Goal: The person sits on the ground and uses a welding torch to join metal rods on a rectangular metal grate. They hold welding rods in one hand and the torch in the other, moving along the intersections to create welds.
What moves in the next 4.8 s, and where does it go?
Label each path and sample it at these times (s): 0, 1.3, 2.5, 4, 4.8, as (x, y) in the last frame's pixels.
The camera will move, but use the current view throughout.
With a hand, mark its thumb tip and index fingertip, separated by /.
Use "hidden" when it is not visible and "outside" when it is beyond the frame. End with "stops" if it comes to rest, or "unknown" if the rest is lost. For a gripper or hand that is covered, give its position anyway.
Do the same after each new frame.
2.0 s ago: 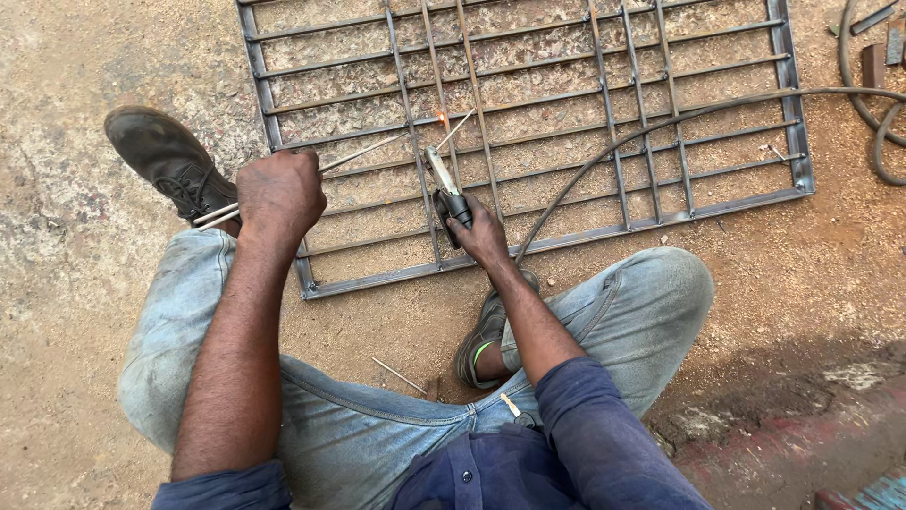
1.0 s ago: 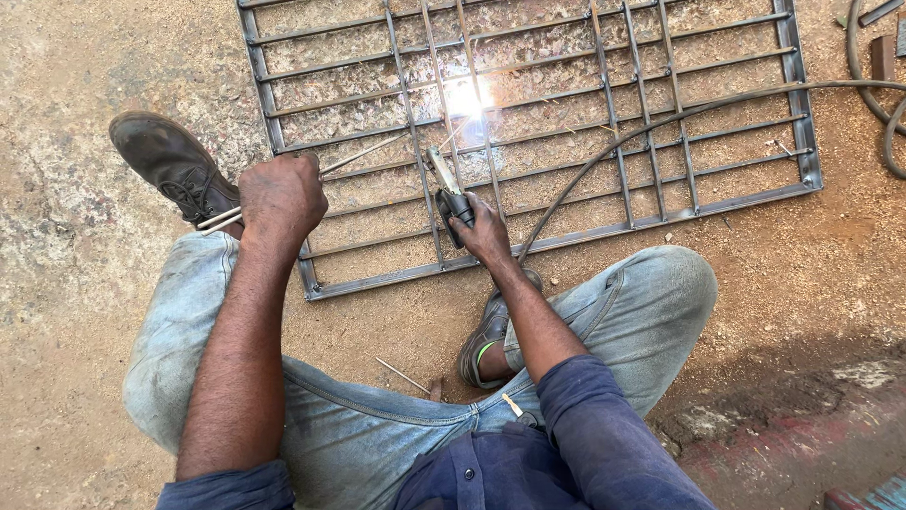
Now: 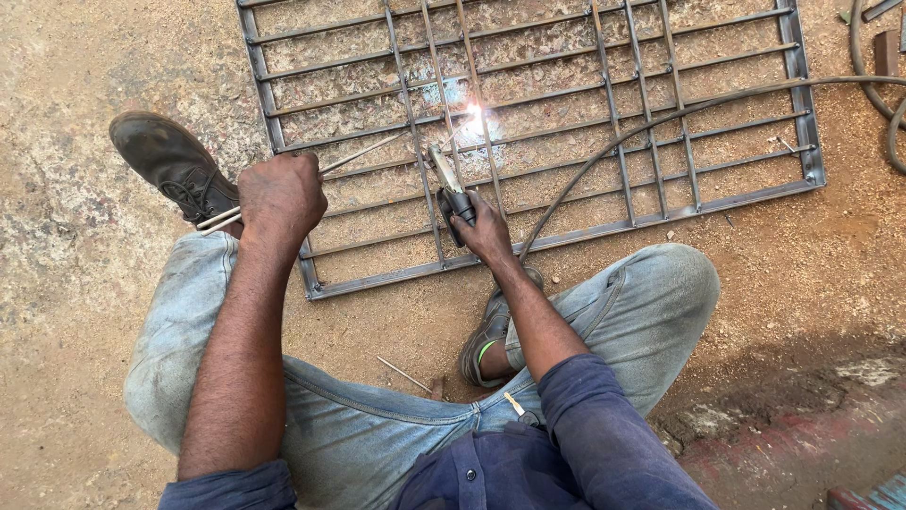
welding torch (electrode holder): (456, 195) (415, 251) (413, 282) stops
right hand: (449, 217)/(466, 188) (417, 277)/(432, 253) (417, 311)/(426, 272) stops

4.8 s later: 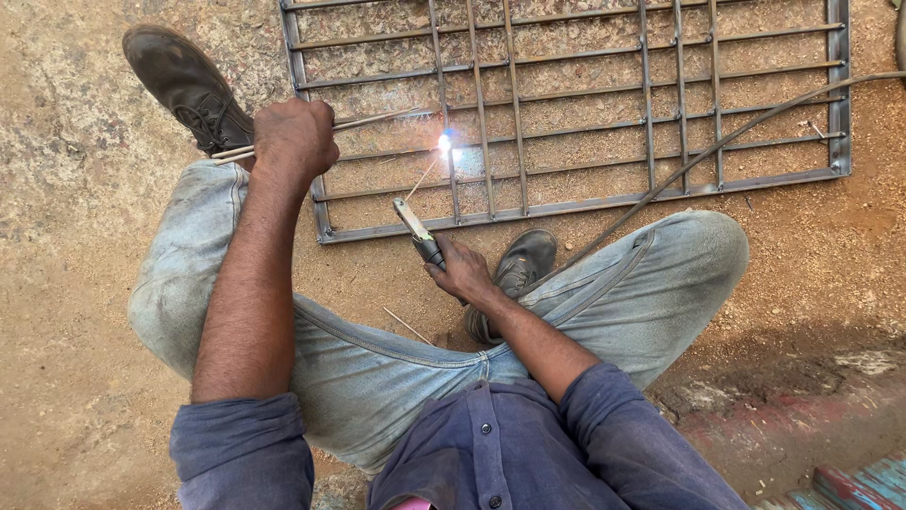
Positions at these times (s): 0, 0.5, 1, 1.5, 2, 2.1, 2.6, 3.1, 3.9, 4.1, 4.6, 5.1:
welding torch (electrode holder): (423, 241) (421, 238) (434, 229) (439, 223) (439, 222) (439, 222) (439, 222) (439, 223) (437, 216) (448, 215) (462, 206) (462, 204)
bunch of welding rods: (316, 132) (322, 129) (331, 128) stops
left hand: (321, 143)/(313, 135) (324, 136)/(320, 128) (332, 132)/(324, 131) (333, 134)/(325, 130) stops
right hand: (425, 268)/(436, 232) (423, 266)/(434, 227) (430, 257)/(444, 223) (434, 249)/(454, 213) (437, 250)/(454, 215) (435, 249)/(454, 212) (435, 250)/(455, 215) (435, 250)/(453, 213) (433, 244)/(453, 207) (442, 240)/(462, 207) (450, 228)/(473, 199) (450, 226)/(473, 199)

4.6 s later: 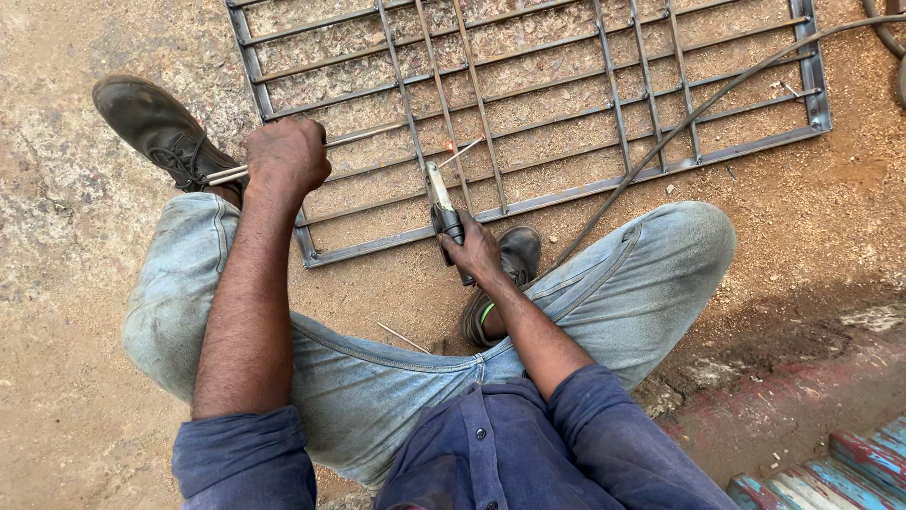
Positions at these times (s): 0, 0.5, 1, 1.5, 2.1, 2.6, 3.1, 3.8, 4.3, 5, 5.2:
welding torch (electrode holder): (446, 211) (446, 210) (448, 209) (446, 208) (448, 207) (449, 207) (449, 207) (450, 207) (451, 208) (471, 167) (560, 120)
bunch of welding rods: (307, 149) (308, 150) (308, 150) (308, 150) (311, 149) (311, 149) (311, 148) (313, 147) (312, 147) (302, 136) (317, 84)
left hand: (310, 154)/(308, 154) (307, 155)/(306, 155) (306, 155)/(304, 155) (306, 154)/(306, 155) (306, 153)/(304, 156) (303, 153)/(305, 159) (306, 157)/(304, 157) (303, 154)/(306, 157) (306, 155)/(308, 156) (312, 135)/(306, 134) (304, 113)/(300, 111)
right hand: (436, 234)/(457, 203) (436, 232)/(457, 203) (437, 232)/(460, 200) (436, 230)/(459, 199) (439, 232)/(460, 202) (438, 230)/(459, 199) (437, 228)/(454, 200) (441, 232)/(462, 201) (438, 229)/(461, 198) (458, 200)/(479, 161) (541, 144)/(567, 120)

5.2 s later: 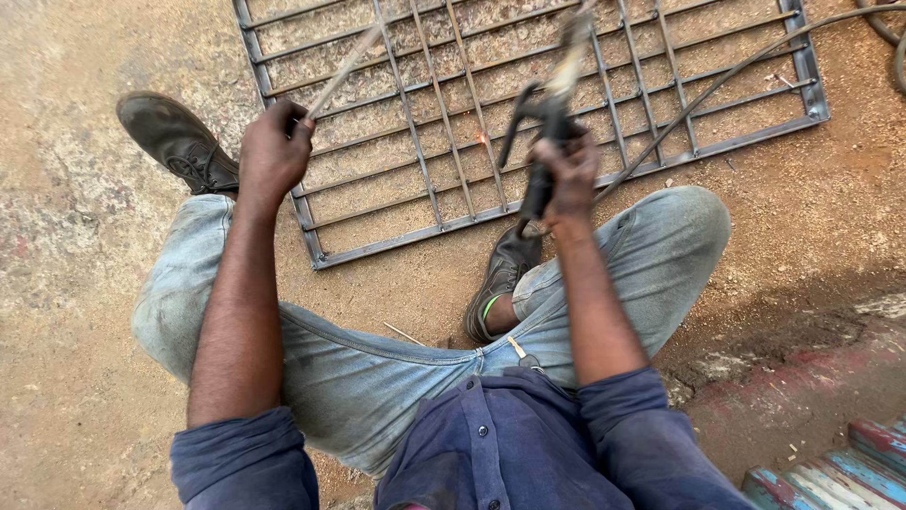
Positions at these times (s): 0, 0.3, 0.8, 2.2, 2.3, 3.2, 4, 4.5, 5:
welding torch (electrode holder): (555, 120) (760, 47) (804, 32) (537, 128) (529, 147) (508, 192) (508, 196) stops
bunch of welding rods: (323, 96) (249, 140) (217, 187) (346, 162) (364, 169) (324, 257) (331, 254) (332, 249) (331, 243)
left hand: (311, 123)/(308, 122) (235, 125)/(236, 123) (233, 189)/(217, 177) (351, 165)/(345, 154) (354, 183)/(348, 179) (342, 250)/(345, 252) (346, 251)/(347, 255) (347, 245)/(346, 249) (344, 239)/(343, 246)
right hand: (537, 144)/(563, 120) (822, 54)/(802, 13) outside (548, 177)/(550, 106) (554, 191)/(551, 132) (538, 231)/(524, 175) (533, 233)/(519, 179) (538, 234)/(520, 177) (540, 239)/(526, 181)

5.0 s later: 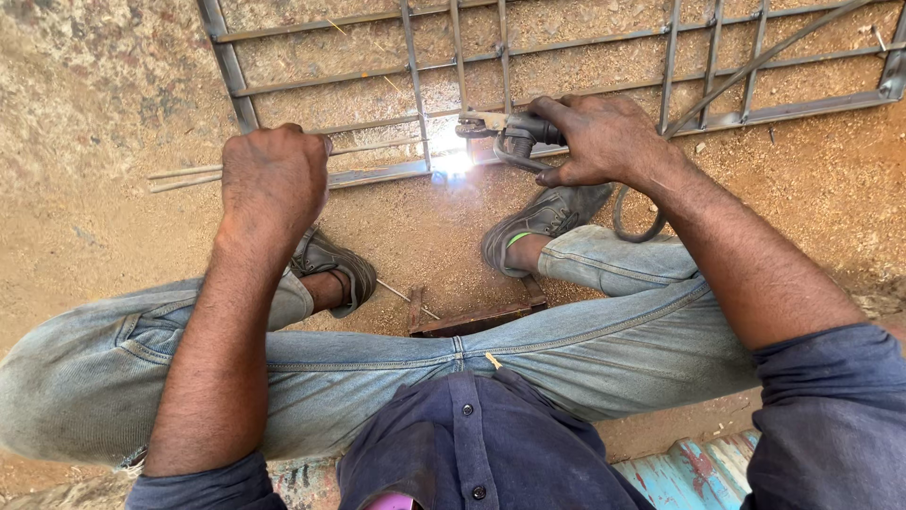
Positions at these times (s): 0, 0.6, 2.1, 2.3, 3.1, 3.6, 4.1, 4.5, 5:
welding torch (electrode holder): (520, 130) (545, 143) (576, 170) (575, 170) (571, 170) (570, 170) (569, 169) (565, 129) (561, 131)
bunch of welding rods: (287, 160) (276, 153) (309, 137) (308, 136) (307, 140) (307, 139) (309, 141) (307, 142) (308, 150)
left hand: (304, 157)/(302, 164) (295, 151)/(294, 159) (335, 137)/(324, 144) (338, 138)/(326, 143) (335, 141)/(322, 143) (334, 143)/(323, 145) (338, 141)/(324, 142) (330, 137)/(321, 151) (330, 147)/(323, 155)
right hand: (543, 186)/(540, 108) (583, 205)/(563, 113) (594, 222)/(582, 155) (594, 219)/(583, 151) (591, 224)/(581, 148) (590, 221)/(581, 148) (589, 219)/(582, 150) (577, 193)/(588, 105) (575, 187)/(585, 107)

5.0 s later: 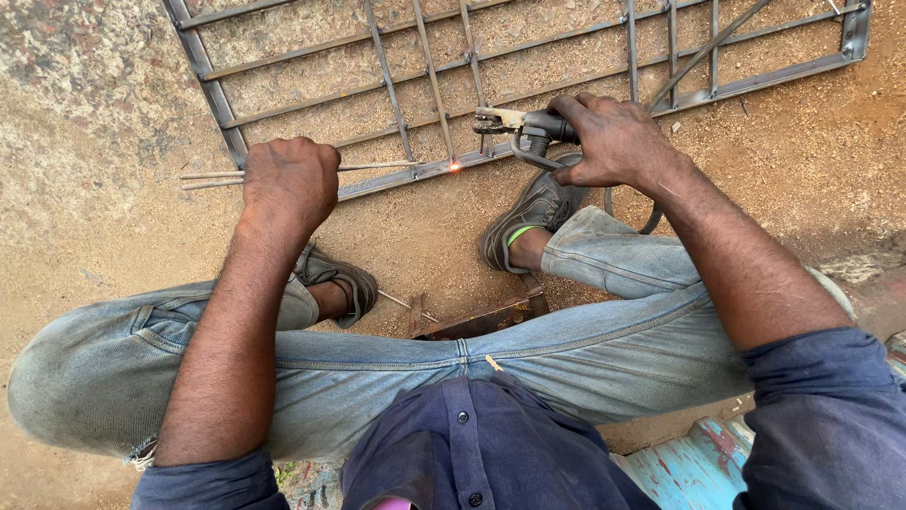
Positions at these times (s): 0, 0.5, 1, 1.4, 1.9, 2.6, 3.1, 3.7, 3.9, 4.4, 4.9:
right hand: (558, 180)/(558, 102) (561, 186)/(546, 120) (566, 188)/(544, 122) (567, 189)/(546, 123) (571, 187)/(549, 120) (564, 188)/(552, 119) (567, 189)/(559, 116) stops

